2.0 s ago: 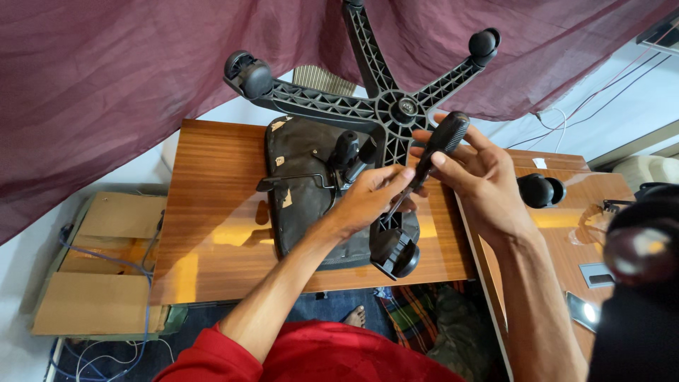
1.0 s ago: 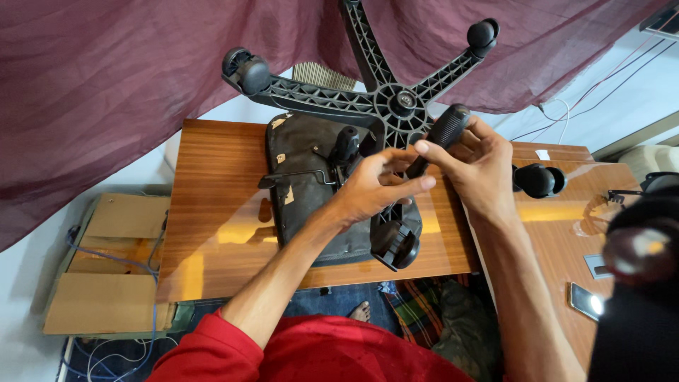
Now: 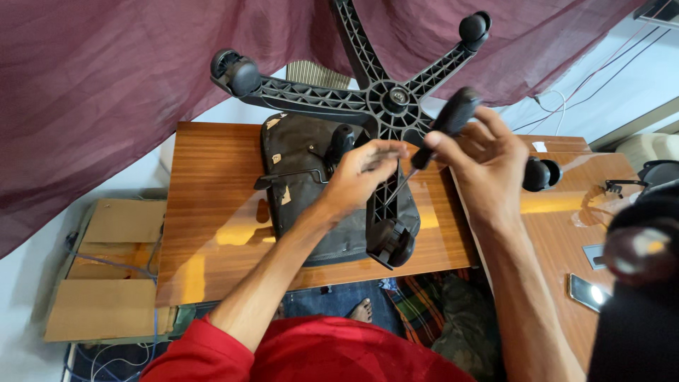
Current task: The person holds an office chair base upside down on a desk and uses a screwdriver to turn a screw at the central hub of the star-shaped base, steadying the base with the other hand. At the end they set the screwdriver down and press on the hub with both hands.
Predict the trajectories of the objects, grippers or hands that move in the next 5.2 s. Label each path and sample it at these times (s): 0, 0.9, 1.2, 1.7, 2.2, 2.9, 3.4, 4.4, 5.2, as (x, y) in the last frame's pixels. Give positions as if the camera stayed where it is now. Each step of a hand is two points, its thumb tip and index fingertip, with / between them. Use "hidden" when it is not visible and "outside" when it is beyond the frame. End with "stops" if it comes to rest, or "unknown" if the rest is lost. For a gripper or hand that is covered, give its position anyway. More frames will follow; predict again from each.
left hand: (393, 163)/(403, 148) (412, 161)/(426, 166) (426, 176)/(423, 165) (422, 177)/(424, 169) (420, 167)/(423, 166) (417, 169)/(427, 164) (415, 166)/(419, 159) (426, 171)/(419, 158) (423, 176)/(415, 159)
right hand: (431, 138)/(450, 108) (434, 149)/(438, 113) (418, 148)/(431, 126) (416, 148)/(424, 126) (422, 144)/(426, 117) (426, 143)/(430, 116) (422, 146)/(434, 123) (424, 142)/(435, 121) (420, 139)/(430, 124)

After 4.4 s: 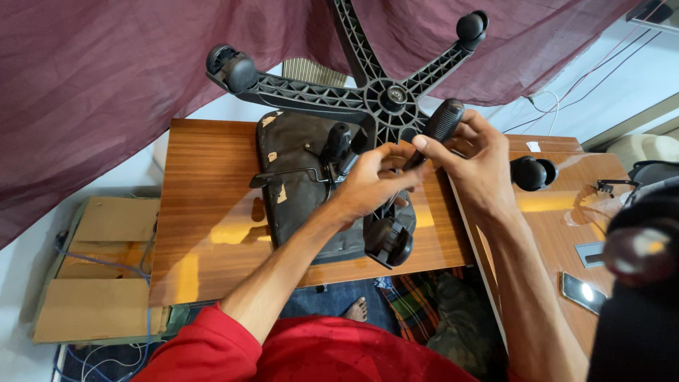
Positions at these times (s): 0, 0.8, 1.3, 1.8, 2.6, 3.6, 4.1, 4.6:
left hand: (422, 170)/(415, 157) (419, 176)/(411, 158) (414, 168)/(408, 160) (408, 160)/(411, 165) (414, 166)/(414, 160) (384, 177)/(396, 152) (409, 154)/(419, 153) (415, 157)/(422, 167)
right hand: (421, 141)/(432, 120) (416, 139)/(427, 123) (413, 146)/(429, 118) (421, 141)/(423, 117) (418, 138)/(426, 116) (438, 131)/(451, 104) (435, 143)/(437, 114) (438, 144)/(439, 119)

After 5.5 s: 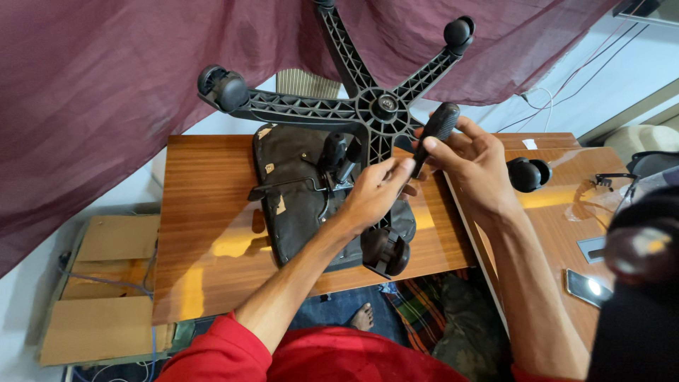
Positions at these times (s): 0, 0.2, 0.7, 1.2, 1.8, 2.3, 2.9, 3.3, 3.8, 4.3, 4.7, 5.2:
left hand: (411, 163)/(422, 167) (415, 165)/(417, 164) (410, 155)/(422, 166) (420, 167)/(423, 163) (407, 150)/(420, 160) (405, 151)/(420, 162) (416, 170)/(411, 160) (415, 169)/(412, 163) (412, 165)/(414, 164) (406, 155)/(416, 161) stops
right hand: (428, 139)/(427, 117) (420, 139)/(425, 115) (429, 138)/(431, 115) (419, 137)/(426, 121) (432, 137)/(432, 116) (430, 137)/(427, 109) (413, 144)/(426, 123) (419, 136)/(430, 120) (412, 142)/(417, 122) (427, 137)/(428, 114) stops

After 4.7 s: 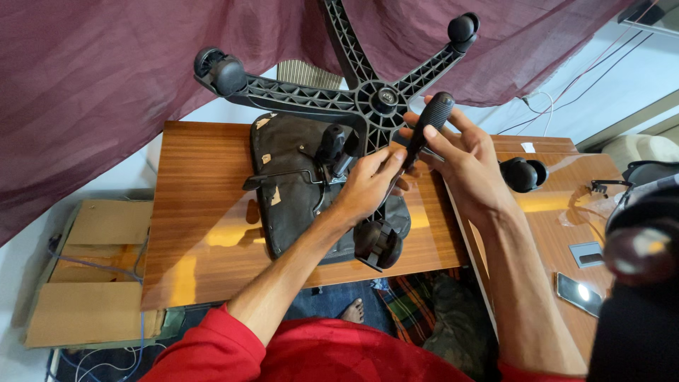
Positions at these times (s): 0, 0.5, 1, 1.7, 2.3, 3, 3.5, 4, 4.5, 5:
black-handled screwdriver: (415, 147) (410, 147) (418, 149) (412, 146) (420, 152) (411, 147) (420, 153) (420, 152) (414, 152) (390, 145)
left hand: (404, 152)/(413, 159) (406, 156)/(415, 157) (413, 163)/(403, 152) (406, 151)/(418, 156) (415, 165)/(411, 155) (409, 158)/(413, 155) (415, 169)/(407, 157) (415, 167)/(414, 161) (407, 162)/(409, 157) (386, 152)/(394, 154)
right hand: (425, 133)/(425, 110) (423, 132)/(424, 105) (414, 132)/(426, 115) (425, 133)/(426, 104) (412, 133)/(423, 118) (416, 135)/(423, 113) (418, 132)/(427, 119) (419, 132)/(427, 119) (425, 135)/(423, 113) (409, 133)/(402, 107)

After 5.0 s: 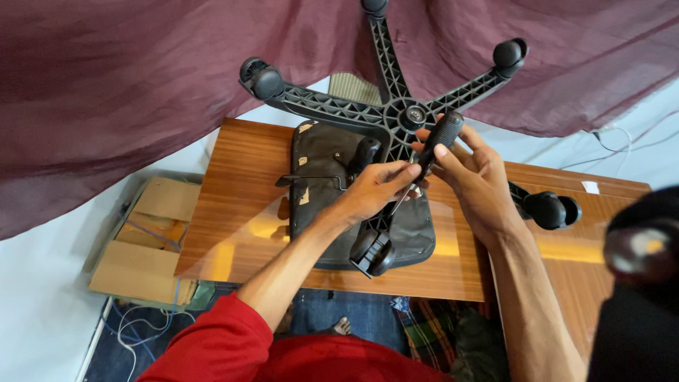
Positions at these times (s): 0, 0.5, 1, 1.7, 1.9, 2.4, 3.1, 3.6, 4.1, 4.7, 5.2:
black-handled screwdriver: (423, 163) (418, 159) (427, 164) (444, 174) (434, 164) (437, 165) (441, 173) (438, 171) (471, 160) (421, 157) (413, 148)
left hand: (418, 170)/(429, 173) (409, 164)/(423, 172) (428, 175)/(434, 181) (442, 193)/(442, 177) (429, 176)/(445, 173) (434, 172)/(447, 175) (435, 177)/(445, 179) (427, 177)/(443, 180) (399, 216)/(420, 179) (382, 210)/(402, 181) (407, 154)/(419, 153)
right hand: (441, 154)/(439, 127) (430, 152)/(430, 122) (430, 152)/(438, 130) (432, 156)/(448, 145) (444, 154)/(448, 126) (446, 153)/(456, 125) (448, 150)/(454, 135) (452, 154)/(449, 137) (485, 128)/(504, 113) (427, 133)/(443, 113) (428, 135)/(435, 112)

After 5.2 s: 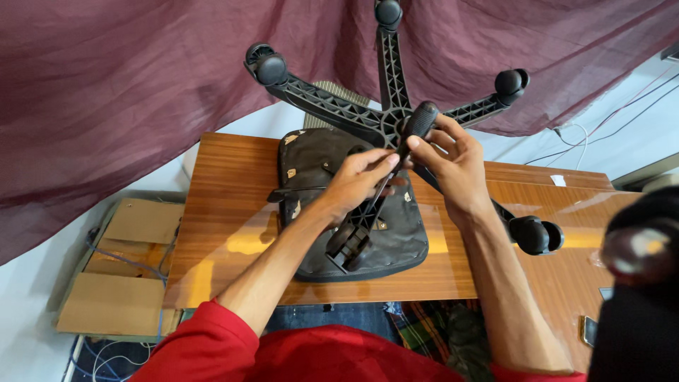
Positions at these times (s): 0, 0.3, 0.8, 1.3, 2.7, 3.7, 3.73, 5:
left hand: (396, 160)/(406, 159) (400, 165)/(404, 159) (396, 161)/(406, 163) (393, 158)/(407, 160) (409, 171)/(405, 162) (398, 152)/(412, 159) stops
right hand: (416, 141)/(420, 118) (419, 136)/(412, 118) (424, 134)/(420, 116) (418, 144)/(414, 124) (413, 134)/(422, 126) (432, 135)/(421, 122) (427, 135)/(420, 122) (427, 131)/(422, 120)

